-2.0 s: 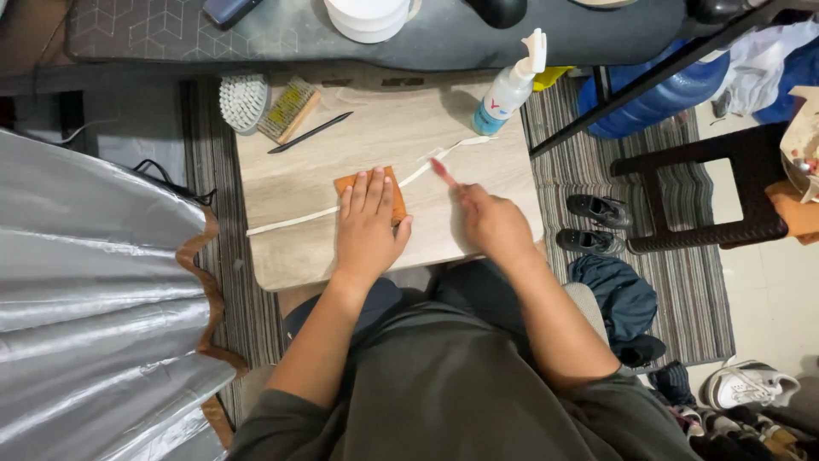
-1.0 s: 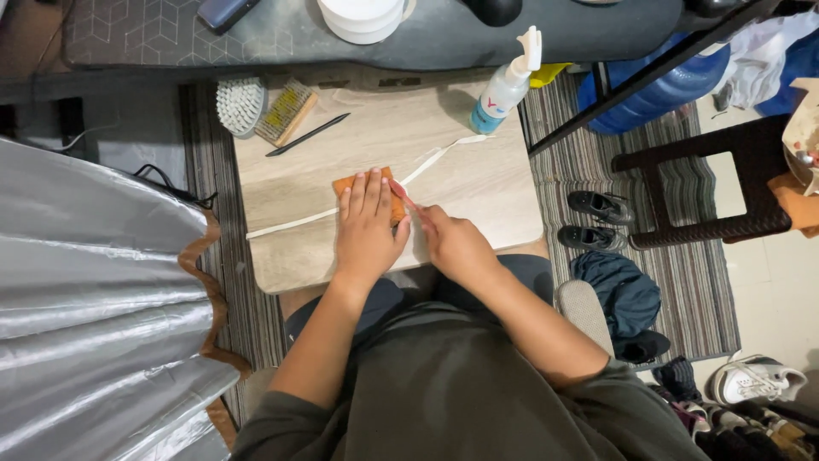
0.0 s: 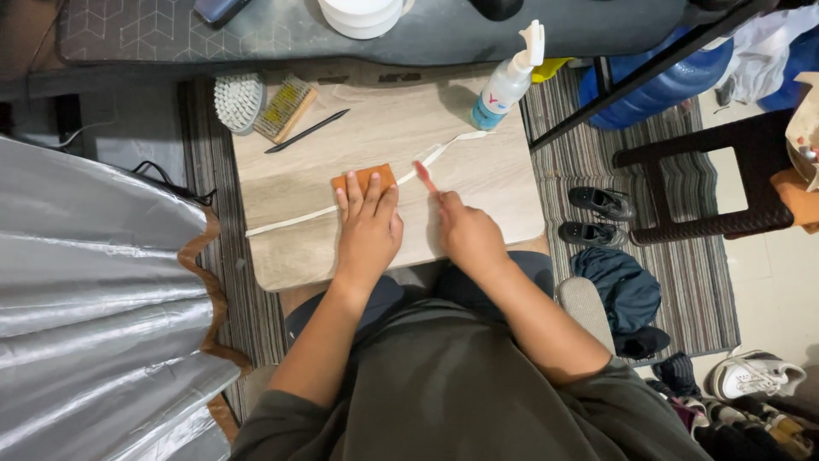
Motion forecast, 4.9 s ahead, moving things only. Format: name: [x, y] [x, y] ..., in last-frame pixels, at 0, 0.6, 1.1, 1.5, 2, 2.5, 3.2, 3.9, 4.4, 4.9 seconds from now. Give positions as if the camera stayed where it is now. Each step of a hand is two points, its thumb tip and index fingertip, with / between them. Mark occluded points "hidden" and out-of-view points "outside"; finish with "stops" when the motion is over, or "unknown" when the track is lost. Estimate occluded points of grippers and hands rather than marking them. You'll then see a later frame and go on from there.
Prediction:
red toothbrush: [433, 188] [427, 192] [414, 197] [428, 190] [424, 192] [412, 200] [419, 195] [433, 180] [444, 177] [424, 193]
right hand: [442, 211]/[444, 204] [439, 215]/[438, 204] [430, 221]/[431, 212] [439, 214]/[438, 205] [438, 213]/[436, 202] [428, 225]/[425, 215] [434, 219]/[433, 210] [445, 207]/[446, 200] [457, 201]/[457, 192] [440, 215]/[438, 204]

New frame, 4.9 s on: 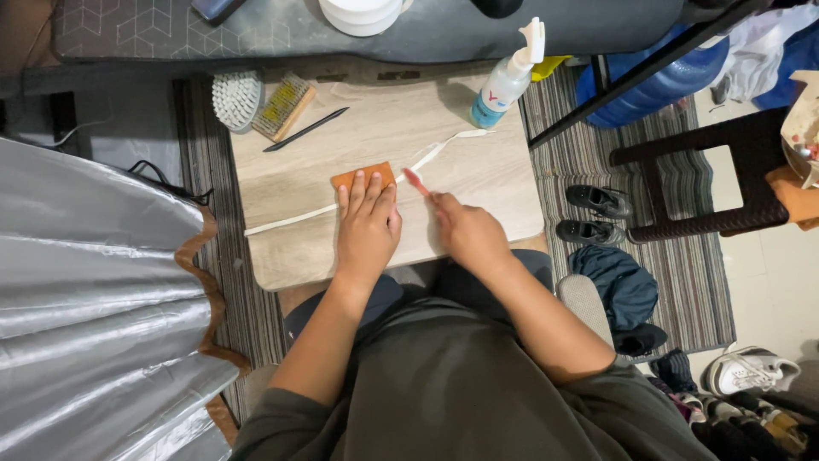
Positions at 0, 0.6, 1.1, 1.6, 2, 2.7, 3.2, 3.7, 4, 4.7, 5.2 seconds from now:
red toothbrush: [424, 191] [416, 197] [437, 176] [433, 178] [422, 190] [411, 194] [436, 174] [430, 184] [472, 177] stops
left hand: [391, 205]/[393, 186] [392, 205]/[393, 186] [392, 206]/[393, 187] [390, 206]/[392, 187] [390, 205]/[393, 186] [390, 205]/[393, 186] [390, 206]/[393, 187] [390, 205]/[393, 187] [376, 197]/[382, 179] [371, 217]/[387, 201] [388, 171]/[413, 164]
right hand: [440, 213]/[438, 202] [433, 217]/[431, 206] [448, 199]/[448, 187] [450, 201]/[447, 191] [440, 213]/[439, 203] [431, 219]/[429, 209] [451, 197]/[451, 188] [443, 207]/[439, 195] [476, 203]/[474, 189] [474, 201]/[471, 189] [474, 201]/[467, 194]

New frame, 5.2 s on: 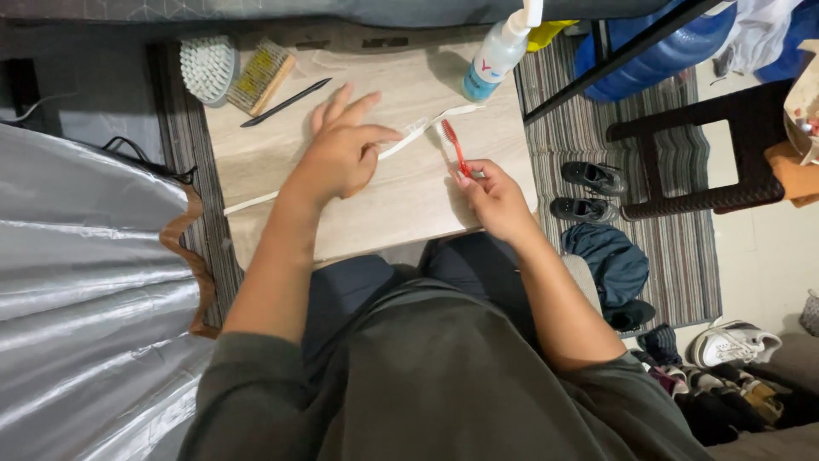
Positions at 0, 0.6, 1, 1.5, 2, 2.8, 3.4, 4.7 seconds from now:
red toothbrush: [459, 154] [431, 170] [425, 168] [428, 174] [432, 172] [441, 162] [434, 154] [444, 170]
left hand: [373, 149]/[401, 140] [367, 152]/[415, 143] [372, 152]/[417, 138] [369, 154]/[419, 139] [366, 152]/[417, 139] [368, 153]/[421, 132] stops
right hand: [465, 180]/[458, 172] [453, 196]/[440, 173] [444, 193]/[433, 173] [455, 196]/[438, 182] [454, 192]/[441, 177] [464, 183]/[447, 167] [454, 174]/[439, 160] [465, 181]/[453, 180]

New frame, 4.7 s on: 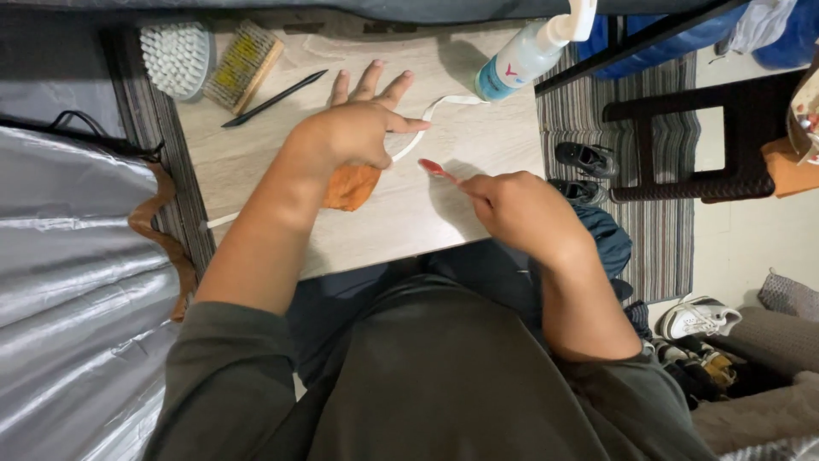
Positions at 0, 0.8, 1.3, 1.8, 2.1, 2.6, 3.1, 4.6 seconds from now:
red toothbrush: [453, 179] [448, 185] [451, 162] [442, 159] [449, 174] [450, 168] [433, 207] [426, 188]
right hand: [476, 194]/[462, 189] [475, 201]/[456, 193] [479, 184]/[463, 176] [467, 182]/[450, 170] [479, 193]/[460, 181] [475, 193]/[461, 174] [454, 214]/[474, 207] [446, 185]/[446, 181]

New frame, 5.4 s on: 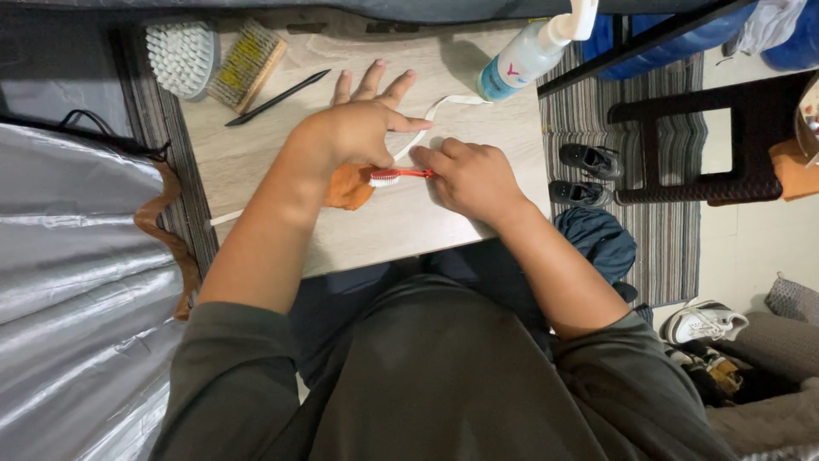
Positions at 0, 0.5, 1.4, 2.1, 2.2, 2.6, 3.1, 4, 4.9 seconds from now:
red toothbrush: [412, 173] [419, 176] [424, 179] [458, 158] [454, 152] [446, 153] [454, 155] [435, 143] [426, 138]
folded orange cloth: [349, 184] [349, 184] [349, 184] [349, 184] [349, 184] [349, 184] [349, 184] [348, 165] [382, 147]
white shoelace: [398, 156] [398, 156] [398, 156] [398, 155] [400, 154] [399, 155] [400, 155] [393, 158] [341, 172]
left hand: [371, 167]/[428, 132] [366, 163]/[427, 132] [363, 158]/[428, 131] [370, 160]/[427, 129] [370, 159]/[429, 128] [372, 160]/[428, 128] [372, 159]/[428, 127] [376, 209]/[368, 159] [402, 173]/[412, 147]
right hand: [437, 175]/[417, 153] [441, 179]/[429, 165] [451, 181]/[450, 171] [491, 171]/[476, 160] [481, 170]/[472, 150] [476, 174]/[465, 152] [485, 171]/[473, 153] [454, 144]/[433, 103] [456, 154]/[445, 94]

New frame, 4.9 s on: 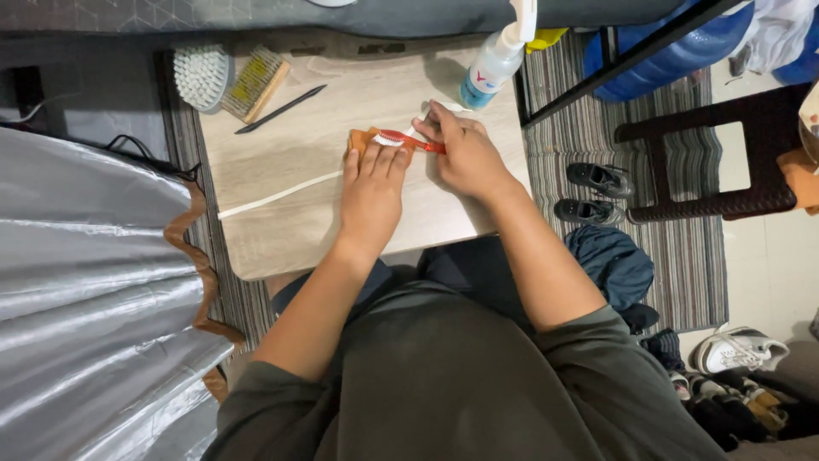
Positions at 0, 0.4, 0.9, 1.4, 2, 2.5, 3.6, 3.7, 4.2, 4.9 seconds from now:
red toothbrush: [415, 143] [418, 138] [420, 135] [420, 134] [424, 133] [425, 133] [400, 187] [391, 191] [410, 184] [430, 165]
folded orange cloth: [375, 151] [332, 173] [371, 142] [365, 150] [323, 161] [361, 155] [329, 197] stops
white shoelace: [338, 174] [369, 164] [338, 175] [325, 176] [357, 168] [327, 178] [368, 179] stops
left hand: [394, 176]/[402, 152] [341, 191]/[355, 175] [393, 157]/[405, 137] [382, 179]/[395, 155] [335, 177]/[340, 152] [386, 177]/[396, 150] [354, 219]/[361, 198] stops
right hand: [444, 158]/[431, 103] [446, 154]/[430, 106] [442, 151]/[433, 96] [443, 152]/[431, 100] [442, 150]/[438, 96] [448, 151]/[440, 99] [422, 195]/[403, 142] [421, 196]/[401, 144] [434, 185]/[417, 136] [454, 171]/[443, 123]

